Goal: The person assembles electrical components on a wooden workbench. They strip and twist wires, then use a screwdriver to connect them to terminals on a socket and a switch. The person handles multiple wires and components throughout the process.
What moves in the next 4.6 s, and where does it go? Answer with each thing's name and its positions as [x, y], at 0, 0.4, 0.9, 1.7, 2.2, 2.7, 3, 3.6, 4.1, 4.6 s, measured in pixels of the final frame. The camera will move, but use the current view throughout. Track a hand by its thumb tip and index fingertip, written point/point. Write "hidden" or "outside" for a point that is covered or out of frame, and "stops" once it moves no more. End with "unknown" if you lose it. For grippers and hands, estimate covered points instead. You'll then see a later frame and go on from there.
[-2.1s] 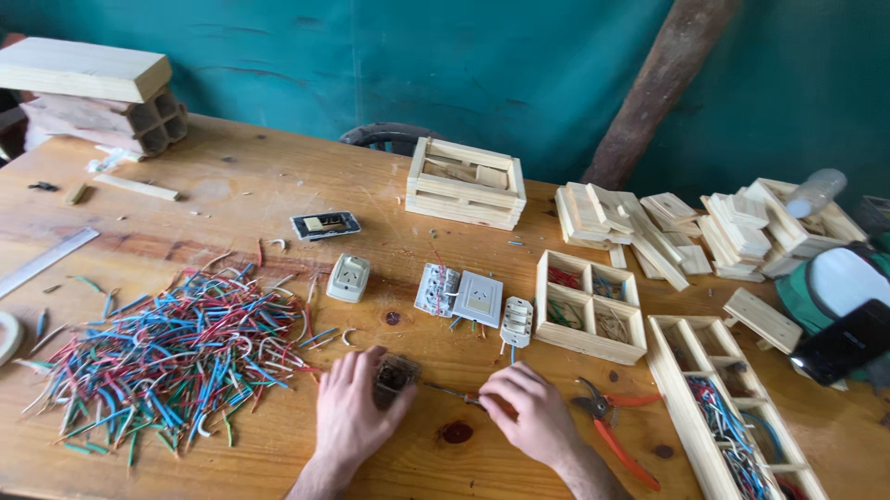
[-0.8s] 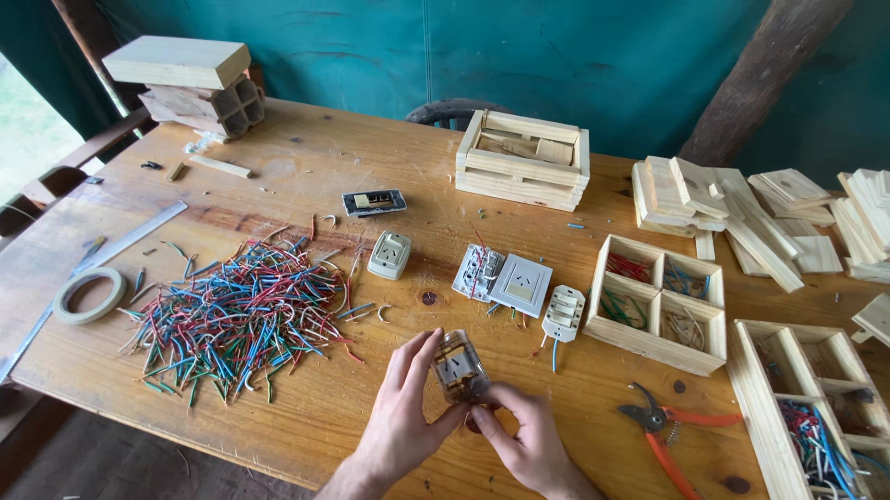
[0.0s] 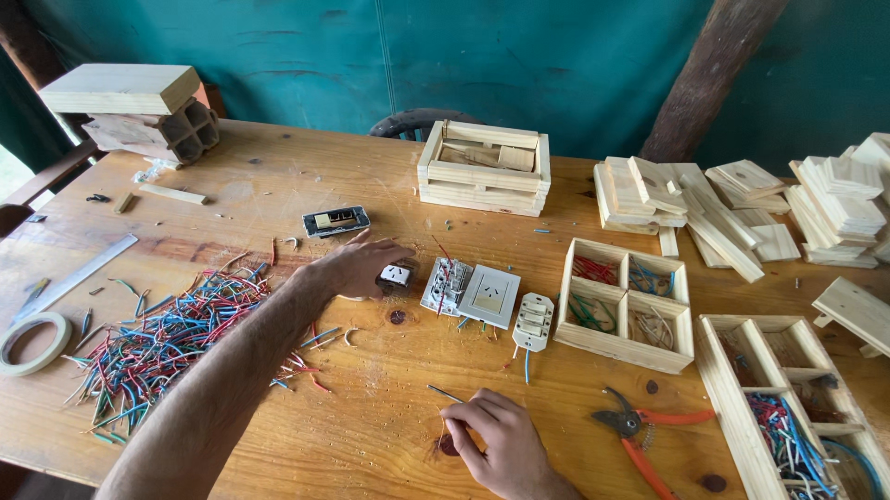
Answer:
orange-handled screwdriver: [459, 401] [458, 401] [456, 398] [482, 410] [510, 368] [488, 394] [485, 394] [487, 399] stops
white switch plate with exposed terminals and wires: [446, 286] [446, 286] [447, 282] [408, 372] [422, 383] [423, 392] [422, 393] [425, 396] stops
left hand: [377, 300]/[414, 253] [410, 304]/[427, 247] [436, 308]/[457, 255] [393, 402]/[413, 332] [411, 420]/[429, 357] [414, 433]/[426, 370] [412, 432]/[428, 371] [415, 433]/[435, 370] [413, 439]/[436, 372] [413, 435]/[435, 382]
right hand: [449, 420]/[446, 420] [450, 422]/[444, 421] [459, 409]/[451, 412] [469, 437]/[473, 402] [511, 379]/[511, 373] [485, 402]/[487, 399] [482, 406]/[487, 395] [481, 403]/[487, 406] [474, 408]/[485, 399] [470, 415]/[485, 403]

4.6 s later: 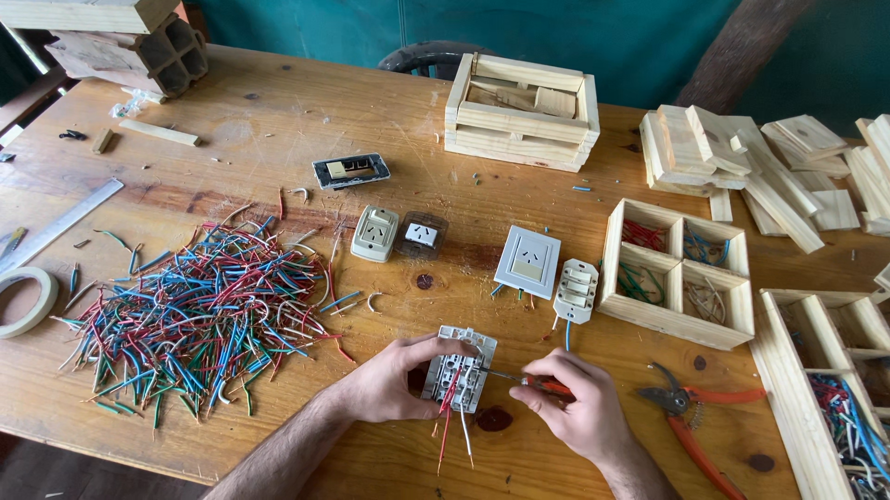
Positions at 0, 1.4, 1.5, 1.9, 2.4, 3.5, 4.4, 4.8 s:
short red wire: hidden [446, 351] [446, 351] [426, 319] [414, 309] [504, 371] [504, 396] [519, 471]
left hand: [448, 410]/[473, 356] [447, 351]/[456, 343] [446, 345]/[453, 340] [432, 325]/[433, 322] [424, 322]/[417, 308] [479, 374]/[477, 347] [480, 419]/[486, 404] [482, 483]/[502, 478]
right hand: [511, 391]/[526, 379] [504, 382]/[524, 371] [504, 382]/[523, 371] [503, 381]/[523, 371] [510, 370]/[525, 362] [547, 388]/[556, 388] [547, 409]/[545, 387] [563, 486]/[543, 466]

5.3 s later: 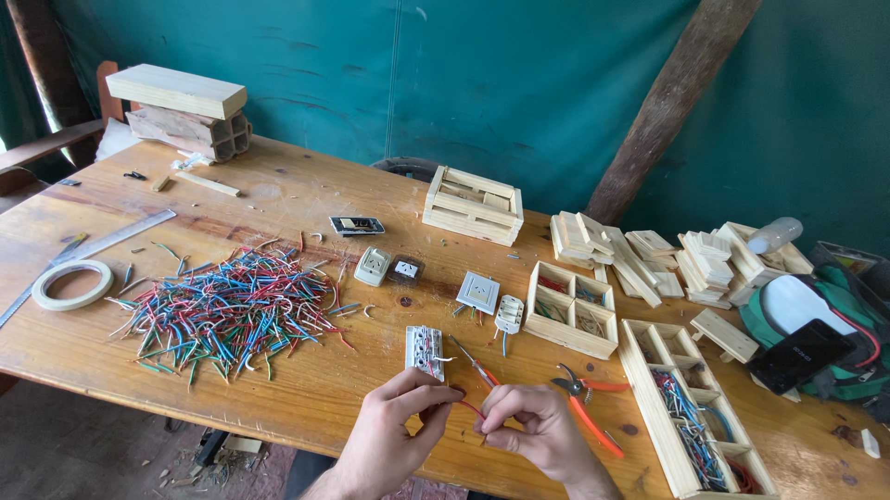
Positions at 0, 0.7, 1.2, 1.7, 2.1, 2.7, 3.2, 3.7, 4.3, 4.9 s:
orange-handled screwdriver: [477, 365] [477, 365] [477, 365] [477, 365] [479, 369] [480, 373] [474, 371] [474, 374] [471, 378] [469, 382]
short red wire: [471, 408] [491, 366] [558, 273] hidden hidden hidden hidden hidden hidden hidden
left hand: [449, 405]/[464, 396] [472, 359]/[480, 361] [426, 306]/[426, 309] [416, 380]/[417, 310] [431, 384]/[426, 326] [411, 378]/[434, 331] [417, 383]/[433, 332] stops
right hand: [484, 438]/[486, 430] [498, 370]/[492, 357] [561, 278]/[562, 273] [526, 333]/[528, 335] [479, 379]/[486, 373] [481, 379]/[483, 371] [475, 379]/[475, 370] [475, 382]/[477, 372] [467, 378]/[472, 394] [457, 387]/[468, 375]

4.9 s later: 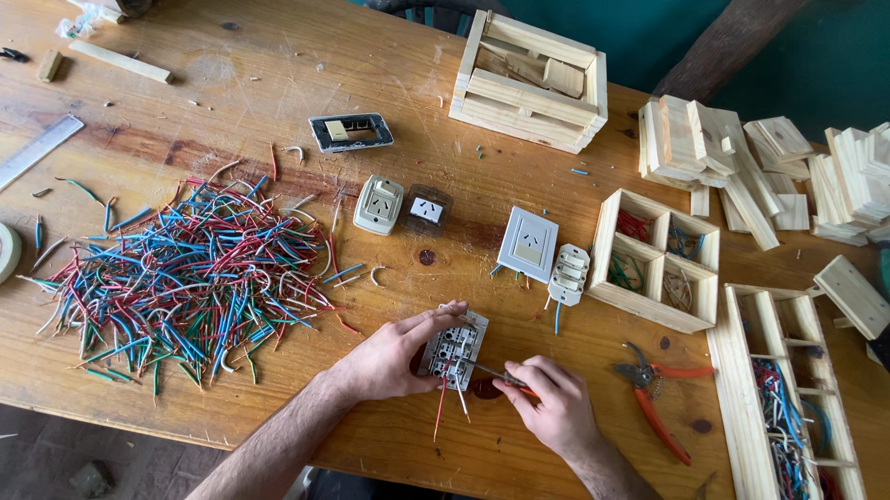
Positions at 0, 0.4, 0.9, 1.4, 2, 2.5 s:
orange-handled screwdriver: [510, 379] [506, 375] [509, 376] [507, 377] [512, 379] [528, 362]
right hand: [495, 381]/[510, 370] [500, 377]/[509, 379] [505, 375]/[514, 375] [503, 377]/[516, 383] [494, 385]/[512, 373] [511, 366]/[535, 353]

